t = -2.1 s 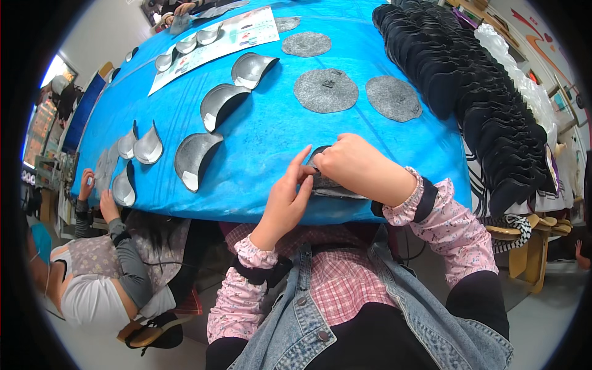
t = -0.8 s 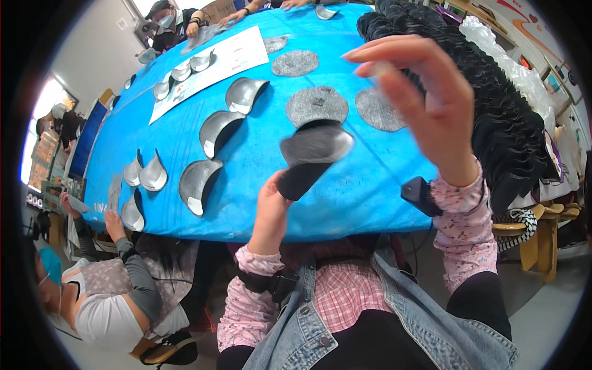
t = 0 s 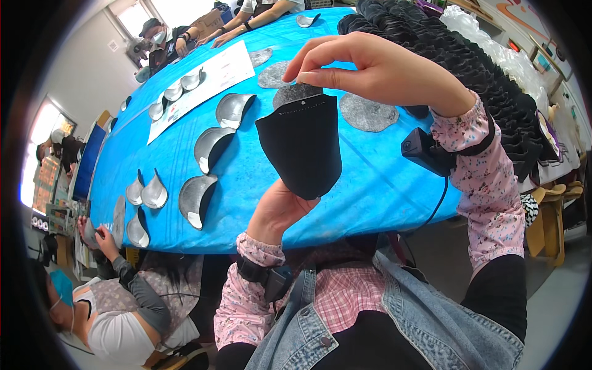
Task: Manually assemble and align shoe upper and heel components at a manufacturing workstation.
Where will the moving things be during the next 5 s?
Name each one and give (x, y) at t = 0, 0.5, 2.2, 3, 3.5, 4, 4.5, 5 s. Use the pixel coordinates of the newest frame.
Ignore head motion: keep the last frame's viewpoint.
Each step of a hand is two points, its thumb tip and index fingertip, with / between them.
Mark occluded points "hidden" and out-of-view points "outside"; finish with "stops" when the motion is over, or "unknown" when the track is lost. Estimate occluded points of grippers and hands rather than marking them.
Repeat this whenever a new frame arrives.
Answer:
black heel piece with grey-backed lining: (302, 143) (305, 147) (308, 203) (312, 225) (311, 198) (302, 209) (303, 211) (312, 203)
left hand: (298, 165)/(311, 162) (301, 165)/(314, 162) (284, 207)/(281, 191) (274, 215)/(284, 199) (272, 185)/(280, 172) (268, 188)/(274, 172) (270, 189)/(286, 172) (286, 173)/(291, 156)
right hand: (308, 79)/(305, 81) (311, 91)/(303, 90) (338, 192)/(332, 181) (354, 205)/(335, 197) (340, 168)/(322, 160) (335, 169)/(318, 156) (330, 174)/(311, 161) (323, 160)/(327, 149)

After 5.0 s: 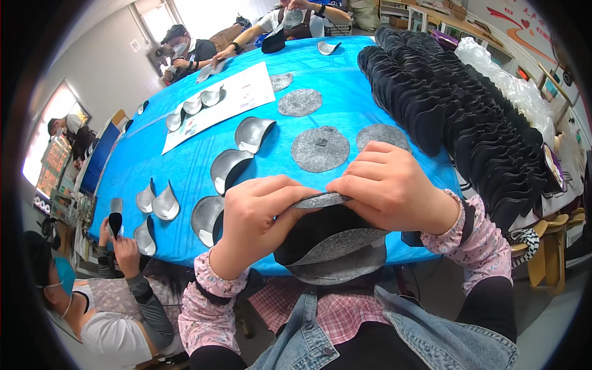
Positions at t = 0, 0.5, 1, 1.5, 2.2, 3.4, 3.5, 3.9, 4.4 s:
black heel piece with grey-backed lining: (328, 239) (327, 242) (327, 255) (322, 251) (328, 180) (360, 157) (358, 160) (359, 166) (373, 209)
left hand: (305, 208)/(312, 193) (306, 208)/(302, 204) (307, 215)/(286, 221) (298, 208)/(282, 217) (290, 151)/(281, 175) (348, 144)/(327, 98) (344, 148)/(325, 101) (352, 160)/(335, 122) (348, 177)/(353, 163)
right hand: (342, 200)/(347, 191) (352, 208)/(354, 200) (345, 223)/(360, 222) (342, 217)/(358, 224) (396, 168)/(366, 153) (399, 146)/(391, 117) (396, 145)/(388, 116) (375, 160)/(385, 120) (402, 175)/(397, 162)

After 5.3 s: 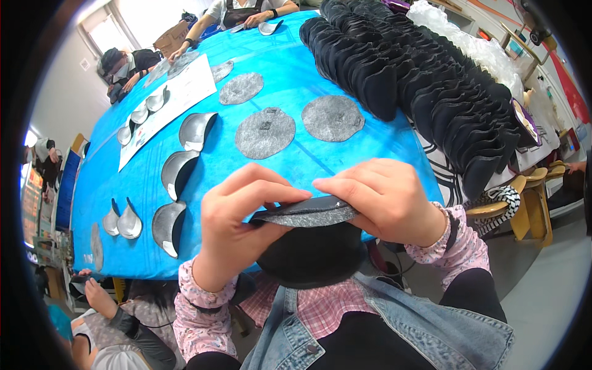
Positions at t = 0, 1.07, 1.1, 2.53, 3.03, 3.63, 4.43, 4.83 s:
black heel piece with grey-backed lining: (310, 240) (320, 207) (309, 201) (327, 235) (326, 239) (273, 158) (282, 198) (287, 196)
left hand: (291, 209)/(297, 187) (286, 178)/(307, 164) (279, 174)/(305, 160) (296, 199)/(315, 195) (290, 195)/(312, 202) (218, 156)/(260, 125) (289, 232)/(278, 196) (304, 215)/(302, 210)
right hand: (343, 202)/(329, 179) (312, 167)/(308, 146) (312, 162)/(307, 138) (333, 214)/(333, 194) (329, 222)/(347, 198) (286, 264)/(285, 188) (356, 200)/(344, 186) (356, 192)/(351, 181)

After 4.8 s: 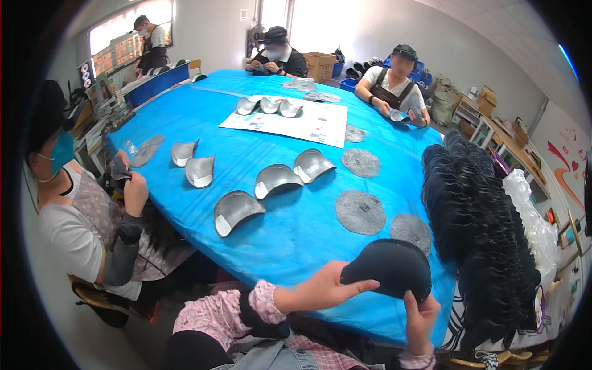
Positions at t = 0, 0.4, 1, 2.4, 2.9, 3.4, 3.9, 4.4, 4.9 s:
black heel piece with grey-backed lining: (388, 269) (379, 275) (370, 284) (452, 244) (453, 238) (453, 245) stops
left hand: (371, 287)/(367, 283) (360, 277)/(360, 277) (357, 268)/(360, 270) (311, 260)/(321, 253) (311, 263)/(319, 259) (313, 257)/(321, 253) (317, 253)/(326, 248) (251, 220)/(213, 189) (239, 238)/(208, 198)
right hand: (406, 295)/(406, 286) (385, 294)/(387, 281) (375, 305)/(388, 285) (435, 247)/(466, 255) (447, 232)/(475, 238) (441, 245)/(471, 242) (418, 300)/(430, 290) stops

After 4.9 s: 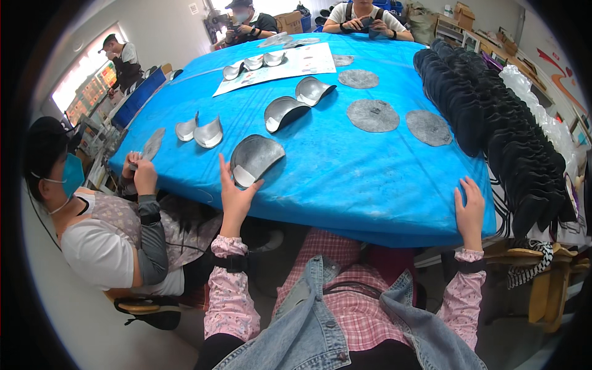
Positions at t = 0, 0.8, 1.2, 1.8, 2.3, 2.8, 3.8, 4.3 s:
curved heel cup, silver inside with white label: (255, 159) (384, 158) stops
round grey and black fabric lining: (428, 128) (428, 128) (428, 128) (428, 128) (428, 128) (428, 125) (461, 206) (444, 181)
left hand: (263, 179)/(221, 152) (370, 184)/(381, 177) (375, 317)/(454, 320) (449, 249)/(430, 252) (249, 224)/(272, 137) (320, 192)/(313, 164) (436, 178)/(448, 170) (436, 166)/(434, 149)

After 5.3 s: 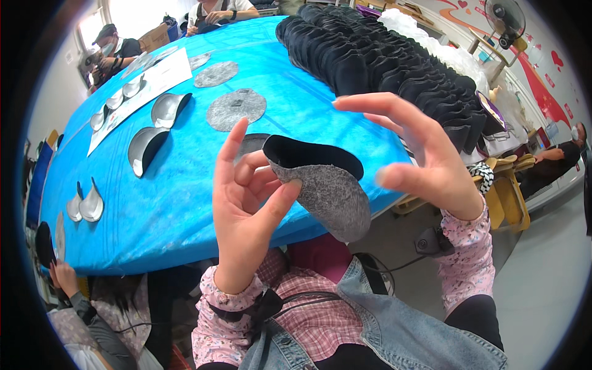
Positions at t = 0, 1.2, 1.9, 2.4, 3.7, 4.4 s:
curved heel cup, silver inside with white label: (252, 145) (252, 145) (258, 154) (271, 157) (414, 220) (416, 225)
round grey and black fabric lining: (321, 185) (352, 157) (359, 149) (370, 154) (424, 172) (426, 179)
left hand: (298, 183)/(245, 119) (265, 183)/(223, 128) (259, 170)/(207, 134) (221, 147)/(259, 131) (414, 264)/(384, 176) (416, 266)/(387, 181)
right hand: (362, 176)/(356, 124) (375, 156)/(383, 152) (374, 153)/(383, 149) (389, 142)/(395, 139) (417, 179)/(405, 169) (414, 189)/(415, 188)

